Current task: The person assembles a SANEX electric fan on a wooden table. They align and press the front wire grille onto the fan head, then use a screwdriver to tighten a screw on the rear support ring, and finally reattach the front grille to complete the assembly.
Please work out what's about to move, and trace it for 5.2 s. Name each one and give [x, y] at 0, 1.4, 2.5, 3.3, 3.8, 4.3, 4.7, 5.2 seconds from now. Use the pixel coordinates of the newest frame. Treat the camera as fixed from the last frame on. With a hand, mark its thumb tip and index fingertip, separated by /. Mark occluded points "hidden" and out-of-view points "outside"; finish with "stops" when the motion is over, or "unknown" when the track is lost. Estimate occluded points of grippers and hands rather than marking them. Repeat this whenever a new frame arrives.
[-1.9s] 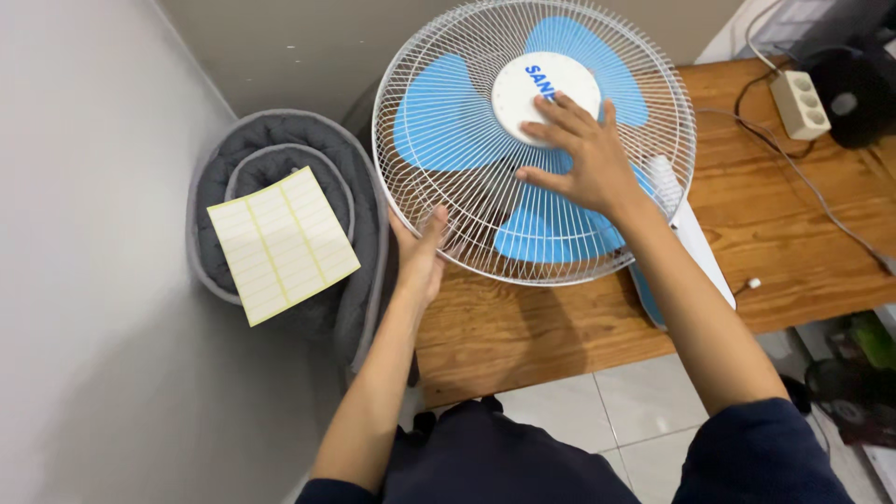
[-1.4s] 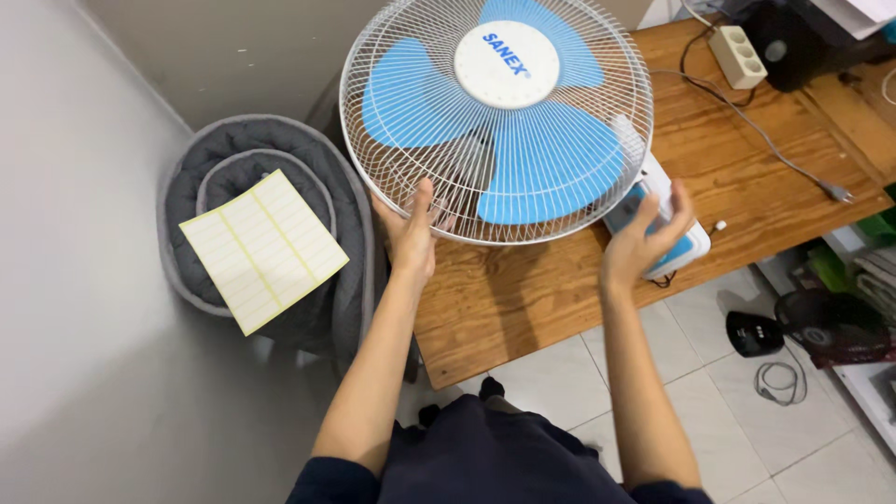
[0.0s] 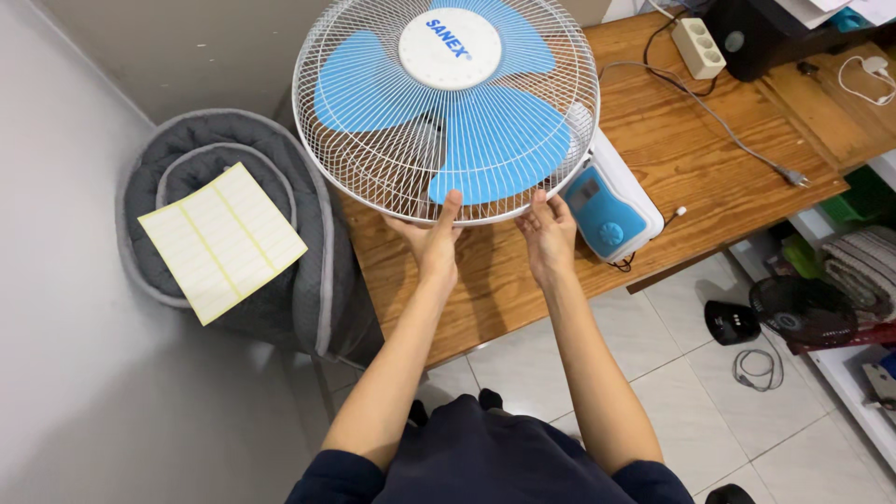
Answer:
white plastic grille retaining ring: [532, 209] [535, 205] [540, 207] [536, 209] [545, 202] [542, 203] [559, 194] [574, 182]
left hand: [454, 197]/[383, 202] [457, 193]/[382, 202] [456, 195]/[379, 201] [452, 197]/[379, 201] [453, 195]/[379, 206] [448, 193]/[382, 204] [512, 185]/[435, 211] [510, 188]/[438, 212]
right hand: [541, 193]/[536, 189] [528, 200]/[535, 200] [552, 188]/[538, 203] [549, 185]/[543, 204] [573, 164]/[558, 177] [571, 164]/[565, 184] [575, 170]/[560, 185] [590, 143]/[580, 154]

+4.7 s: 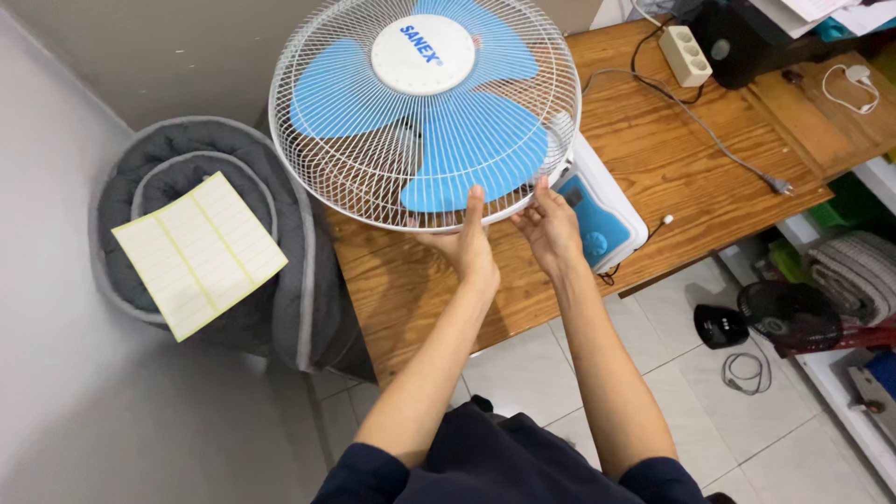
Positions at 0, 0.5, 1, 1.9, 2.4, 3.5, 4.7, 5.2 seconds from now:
SANEX electric fan with blue blades and wire grille: [430, 109] [426, 110] [426, 107] [442, 121] [450, 117] [437, 127] [409, 124] [409, 124]
white plastic grille retaining ring: [529, 200] [545, 188] [548, 186] [552, 190] [564, 193] [564, 224] [598, 149] [613, 140]
left hand: [480, 191]/[406, 216] [479, 194]/[410, 218] [484, 196]/[411, 218] [477, 203]/[429, 216] [472, 210]/[416, 236] [401, 232]/[406, 238] [602, 180]/[587, 155] [615, 155]/[606, 148]
right hand: [546, 176]/[531, 191] [562, 148]/[553, 160] [561, 151]/[554, 161] [561, 170]/[552, 170] [555, 170]/[547, 164] [553, 219]/[561, 210] [669, 182]/[657, 180] [603, 205]/[620, 188]

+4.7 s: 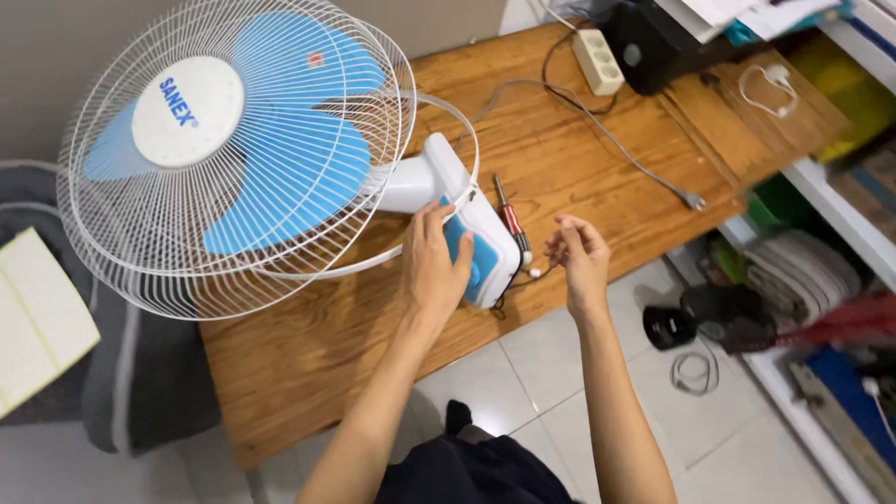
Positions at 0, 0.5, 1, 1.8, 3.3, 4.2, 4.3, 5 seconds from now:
white plastic grille retaining ring: [462, 200] [494, 183] [493, 183] [518, 190] [536, 185] [539, 195] [540, 198] [546, 191]
screwdriver with red-striped flag handle: [511, 221] [538, 217] [588, 199] [595, 162] [619, 156] [615, 183] [619, 185] [618, 177]
left hand: [468, 236]/[449, 208] [495, 200]/[488, 191] [496, 196]/[488, 191] [516, 208]/[505, 194] [531, 209]/[521, 198] [529, 217]/[522, 200] [528, 219]/[520, 203] [539, 213]/[535, 195]
right hand: [567, 226]/[556, 222] [518, 238]/[539, 218] [570, 217]/[576, 210] [580, 187]/[572, 162] [594, 169]/[579, 147] [597, 184]/[585, 191] [601, 189]/[590, 194] [585, 201]/[598, 183]

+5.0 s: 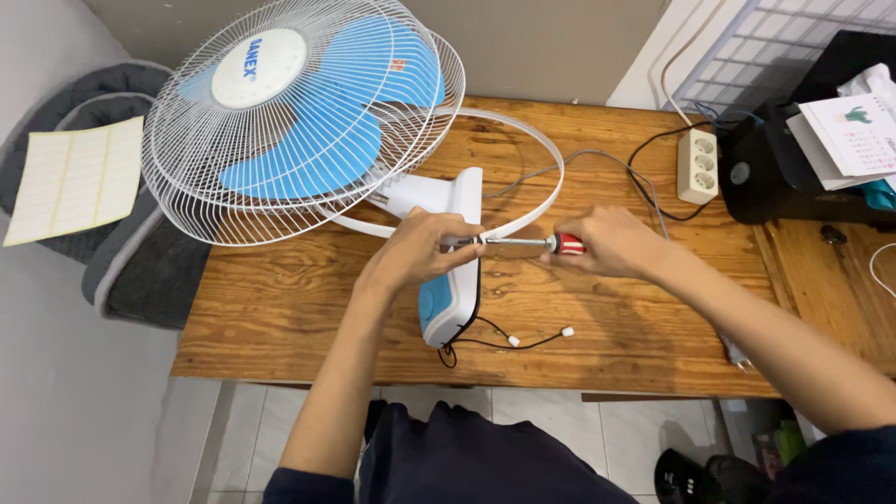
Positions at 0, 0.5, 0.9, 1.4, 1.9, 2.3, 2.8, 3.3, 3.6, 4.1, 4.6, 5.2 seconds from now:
white plastic grille retaining ring: [496, 234] [496, 234] [494, 235] [492, 236] [493, 235] [491, 239] [492, 238] [484, 233] [482, 238] [479, 237] [500, 253] [392, 236]
screwdriver with red-striped flag handle: [560, 244] [558, 242] [557, 237] [555, 240] [554, 243] [555, 244] [556, 243] [550, 273] [534, 274] [541, 296] stops
left hand: [479, 252]/[486, 234] [475, 255]/[479, 238] [475, 256]/[479, 240] [477, 257]/[482, 238] [472, 256]/[477, 240] [473, 260]/[474, 242] [474, 257]/[475, 240] [467, 251]/[465, 236] [464, 256]/[464, 240] [469, 259]/[467, 243] [444, 286]/[450, 247] [379, 263]/[383, 207]
right hand: [546, 263]/[570, 251] [558, 259]/[558, 246] [550, 250]/[559, 226] [551, 243]/[556, 223] [544, 261]/[558, 236] [537, 251]/[550, 236] [536, 258]/[554, 241] [540, 292]/[555, 266] [525, 292]/[541, 271] [555, 215]/[545, 209] [541, 174]/[559, 146] [446, 130]/[456, 101]

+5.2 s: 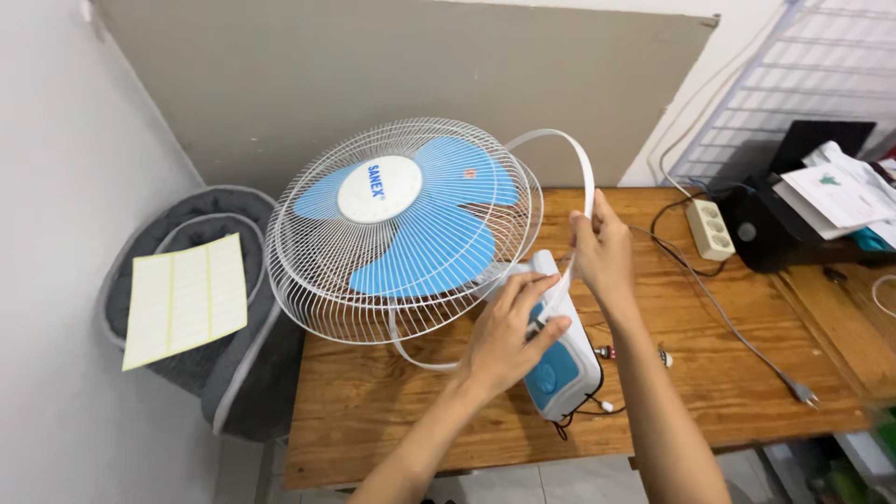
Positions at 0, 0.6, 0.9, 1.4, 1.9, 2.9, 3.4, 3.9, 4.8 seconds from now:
white plastic grille retaining ring: [552, 301] [546, 301] [512, 309] [412, 300] [284, 141] [412, 365] [409, 305] [439, 332] [496, 294]
left hand: [569, 322]/[553, 277] [505, 345]/[507, 322] [482, 350]/[487, 323] [353, 268]/[368, 244] [260, 182]/[214, 136] [241, 178]/[241, 166] [177, 215]/[188, 206] [199, 154]/[214, 170] [306, 136]/[298, 150]
right hand: [577, 214]/[579, 191] [576, 213]/[565, 212] [549, 219]/[546, 207] [419, 213]/[450, 183] [294, 193]/[312, 161] [380, 251]/[376, 218] [419, 224]/[418, 233] [462, 219]/[460, 219] [468, 164]/[472, 183]

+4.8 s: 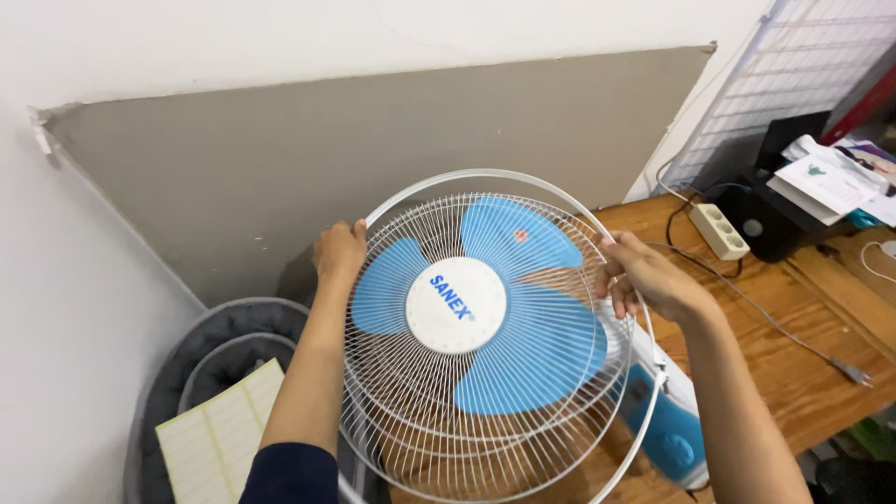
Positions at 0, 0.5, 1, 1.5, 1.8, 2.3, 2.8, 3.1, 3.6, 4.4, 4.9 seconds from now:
SANEX electric fan with blue blades and wire grille: [483, 336] [483, 336] [480, 327] [484, 325] [485, 324] [483, 320] [485, 329] [486, 330] [483, 316] [490, 328] [484, 313]
white plastic grille retaining ring: [658, 371] [631, 302] [629, 317] [630, 305] [635, 299] [622, 292] [628, 301] [635, 302] [625, 291] [625, 257] [639, 268]
left hand: [361, 221]/[348, 236] [371, 207]/[359, 229] [375, 216]/[352, 234] [371, 206]/[357, 231] [363, 200]/[351, 223] [360, 202]/[354, 225] [358, 202]/[357, 228] [353, 197]/[353, 230] [357, 192]/[361, 223] [398, 168]/[392, 179] [438, 162]/[428, 185]
right hand: [606, 239]/[601, 254] [579, 207]/[573, 217] [573, 227]/[573, 236] [579, 225]/[583, 227] [582, 213]/[581, 220] [572, 207]/[576, 218] [571, 221]/[581, 231] [570, 214]/[588, 230] [559, 200]/[580, 225] [566, 205]/[568, 212] [565, 208]/[569, 212]

